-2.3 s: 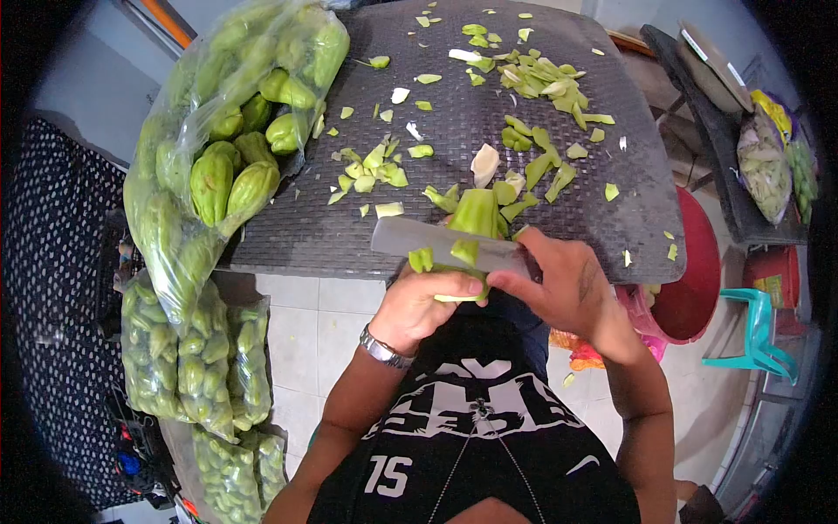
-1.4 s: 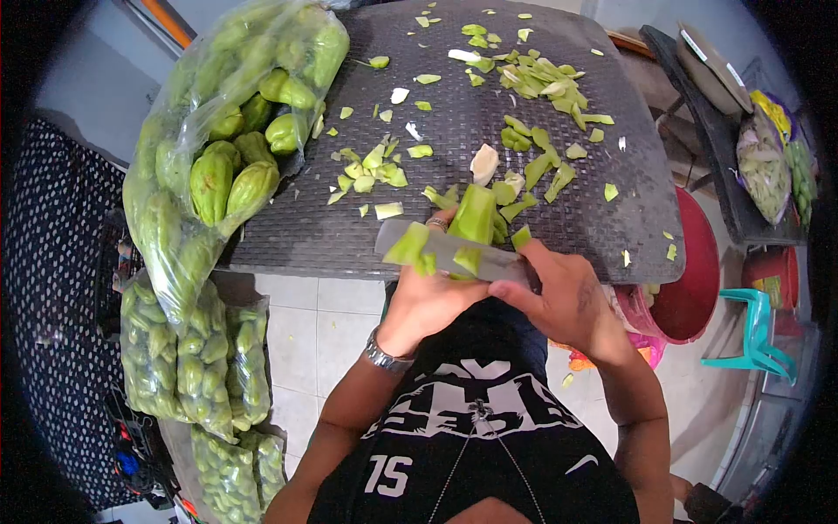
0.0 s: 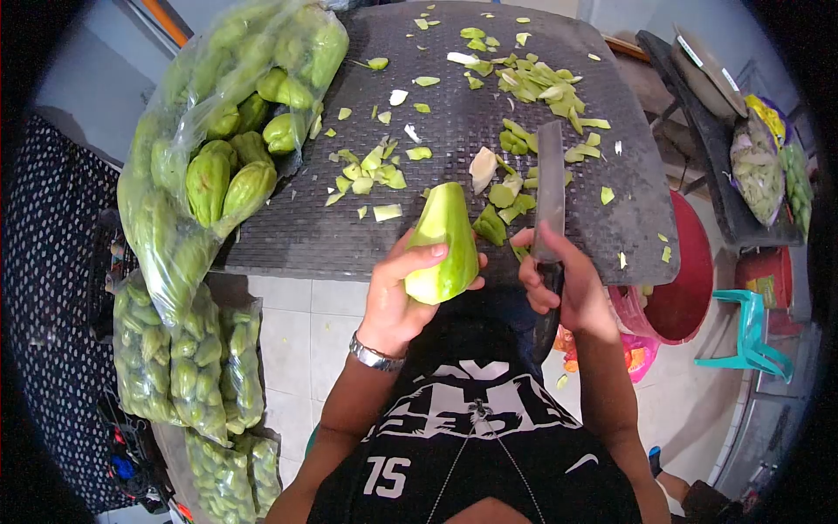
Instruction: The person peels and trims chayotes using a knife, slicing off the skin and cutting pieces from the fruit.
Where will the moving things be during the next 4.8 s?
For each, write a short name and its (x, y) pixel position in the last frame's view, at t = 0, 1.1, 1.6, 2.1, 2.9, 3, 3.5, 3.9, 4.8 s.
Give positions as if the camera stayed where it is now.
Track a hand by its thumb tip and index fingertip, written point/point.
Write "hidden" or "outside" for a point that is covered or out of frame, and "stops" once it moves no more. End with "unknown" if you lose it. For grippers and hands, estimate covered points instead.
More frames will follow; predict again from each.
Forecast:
partly peeled green chayote: (443, 244) (453, 243) (456, 243) (450, 262) (464, 243) (464, 243) (453, 252) (462, 240) (459, 235)
black-handled kitchen knife: (550, 210) (448, 297) (456, 291) (495, 249) (464, 281) (472, 277) (567, 188) (466, 259) (474, 260)
left hand: (437, 240)/(457, 215) (423, 217)/(466, 216) (427, 220)/(469, 216) (425, 226)/(469, 228) (435, 220)/(472, 219) (435, 223)/(475, 225) (427, 218)/(469, 222) (428, 219)/(460, 219) (430, 216)/(457, 214)
right hand: (551, 222)/(519, 243) (463, 331)/(506, 286) (471, 321)/(513, 280) (521, 268)/(554, 255) (481, 306)/(522, 274) (486, 300)/(527, 270) (584, 188)/(570, 242) (490, 292)/(523, 271) (493, 298)/(521, 277)

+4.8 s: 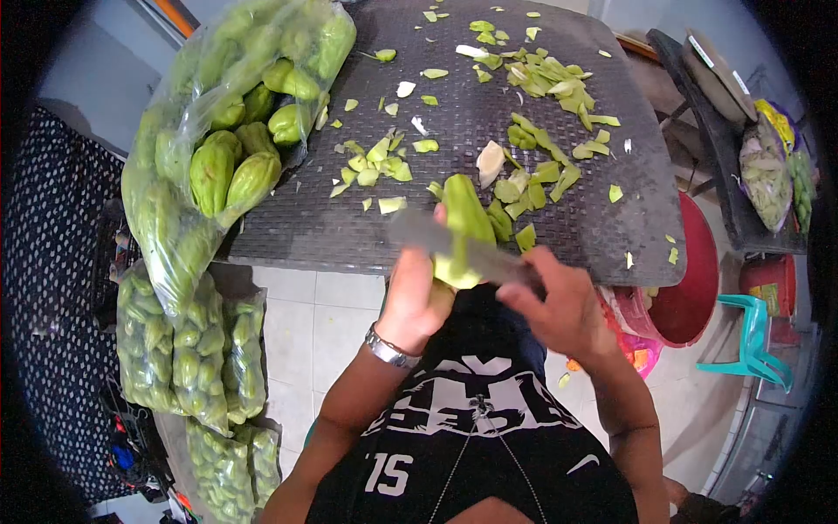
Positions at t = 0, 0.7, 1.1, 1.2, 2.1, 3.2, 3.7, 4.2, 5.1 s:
partly peeled green chayote: (465, 229) (473, 245) (476, 231) (475, 230) (475, 257) (465, 226) (473, 232) (452, 236) (469, 240)
black-handled kitchen knife: (479, 255) (506, 197) (468, 265) (464, 266) (501, 226) (457, 262) (472, 245) (565, 200) (469, 258)
left hand: (435, 210)/(463, 209) (445, 218)/(473, 218) (438, 212)/(464, 206) (443, 214)/(466, 206) (450, 229)/(473, 223) (429, 206)/(461, 205) (448, 211)/(470, 215) (424, 201)/(472, 202) (438, 217)/(466, 218)
right hand: (497, 295)/(527, 274) (530, 226)/(548, 230) (490, 296)/(528, 273) (484, 304)/(525, 276) (532, 254)/(553, 236) (480, 299)/(518, 270) (499, 277)/(534, 250) (586, 190)/(545, 212) (497, 285)/(520, 251)

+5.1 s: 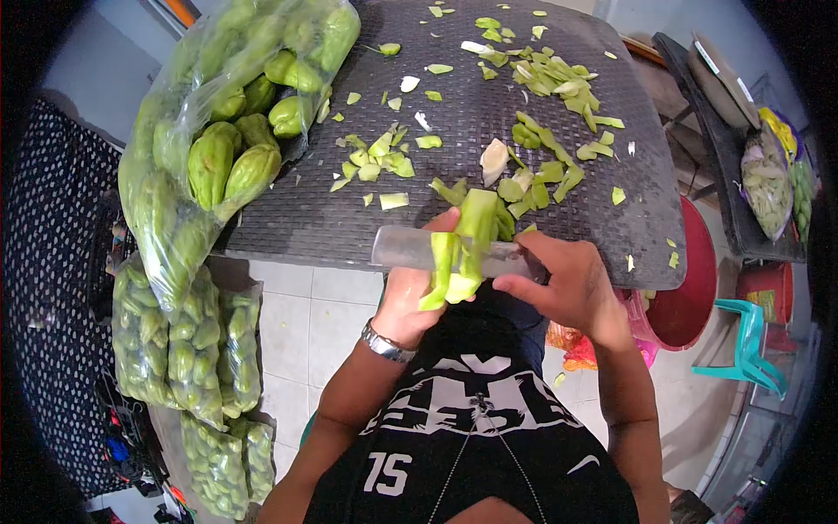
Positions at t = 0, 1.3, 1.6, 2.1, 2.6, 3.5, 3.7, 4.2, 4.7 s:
partly peeled green chayote: (471, 238) (446, 236) (447, 239) (457, 237) (463, 237) (463, 242) (475, 231) (476, 260) (472, 251)
black-handled kitchen knife: (471, 257) (570, 191) (555, 209) (441, 282) (442, 287) (490, 208) (456, 250) (476, 225) (492, 213)
left hand: (441, 215)/(469, 217) (421, 202)/(457, 206) (426, 209)/(460, 210) (431, 212)/(468, 220) (437, 216)/(475, 212) (437, 202)/(473, 206) (444, 210)/(470, 207) (458, 226)/(476, 225) (446, 209)/(469, 201)
right hand: (500, 285)/(523, 251) (611, 198)/(522, 231) (579, 200)/(512, 243) (459, 324)/(490, 265) (462, 323)/(494, 217) (510, 254)/(525, 208) (482, 292)/(529, 203) (503, 266)/(536, 185) (517, 256)/(546, 199)

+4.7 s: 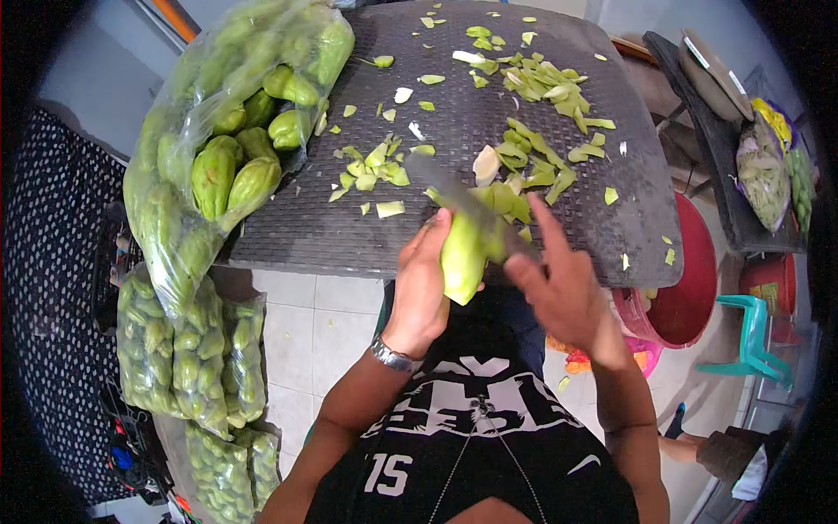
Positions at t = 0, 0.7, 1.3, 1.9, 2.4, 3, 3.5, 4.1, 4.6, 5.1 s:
partly peeled green chayote: (465, 254) (469, 257) (451, 244) (458, 236) (462, 237) (460, 238) (473, 231) (462, 251) (478, 241) (456, 242)
black-handled kitchen knife: (482, 216) (466, 252) (545, 200) (437, 290) (441, 287) (506, 208) (447, 278) (567, 205) (466, 248) (566, 194)
left hand: (438, 214)/(462, 206) (439, 217)/(466, 213) (428, 213)/(470, 216) (428, 204)/(471, 216) (435, 209)/(474, 214) (428, 201)/(470, 201) (441, 214)/(483, 207) (430, 216)/(478, 219) (433, 230)/(464, 218) (422, 206)/(471, 206)
right hand: (506, 257)/(536, 201) (495, 286)/(525, 204) (549, 218)/(523, 231) (465, 323)/(496, 228) (468, 318)/(499, 219) (523, 244)/(549, 199) (474, 310)/(516, 211) (576, 194)/(551, 206) (491, 284)/(534, 194) (580, 207)/(554, 214)

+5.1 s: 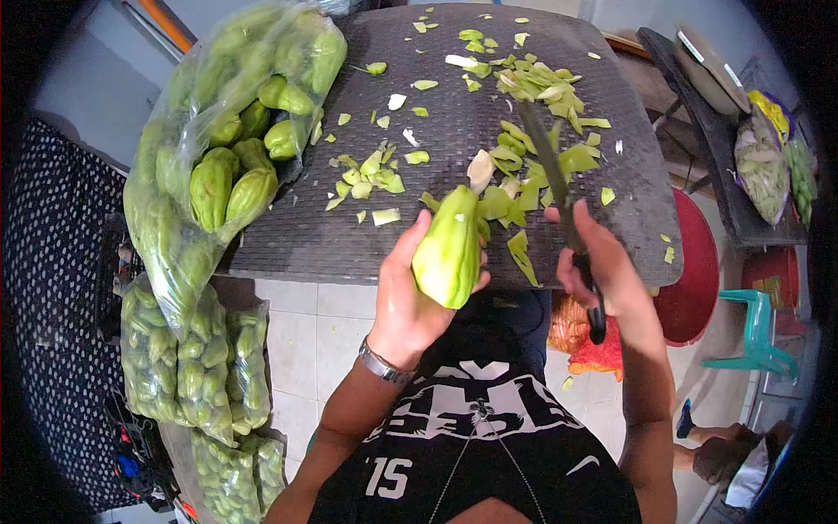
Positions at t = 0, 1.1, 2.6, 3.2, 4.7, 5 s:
partly peeled green chayote: (449, 249) (455, 244) (473, 225) (473, 227) (460, 219) (459, 219)
black-handled kitchen knife: (560, 196) (468, 250) (457, 268) (458, 278) (436, 272) (438, 270)
left hand: (414, 214)/(464, 212) (425, 214)/(462, 210) (442, 204)/(479, 197) (442, 204)/(483, 201) (436, 195)/(474, 199) (435, 197)/(467, 195)
right hand: (574, 209)/(549, 217) (500, 280)/(541, 200) (487, 301)/(524, 203) (487, 309)/(520, 205) (460, 314)/(502, 204) (462, 307)/(503, 206)

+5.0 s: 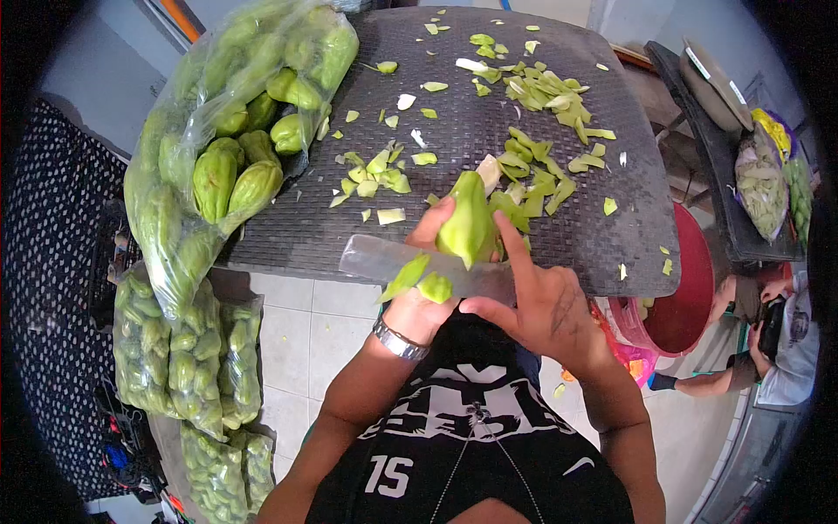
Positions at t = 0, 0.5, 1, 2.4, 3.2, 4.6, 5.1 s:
partly peeled green chayote: (467, 223) (451, 235) (477, 230) (475, 229) (480, 232) (466, 232) (468, 241)
black-handled kitchen knife: (445, 272) (542, 188) (467, 267) (466, 257) (466, 264) (475, 241) (503, 228)
left hand: (445, 200)/(476, 199) (427, 207)/(460, 205) (449, 205)/(479, 202) (441, 228)/(450, 215) (439, 225)/(463, 215) (488, 284)/(468, 219) (490, 285)/(460, 214)
right hand: (468, 309)/(512, 212) (558, 229)/(589, 196) (491, 300)/(526, 207) (493, 291)/(530, 216) (493, 296)/(526, 214) (503, 274)/(531, 215) (525, 259)/(555, 210)

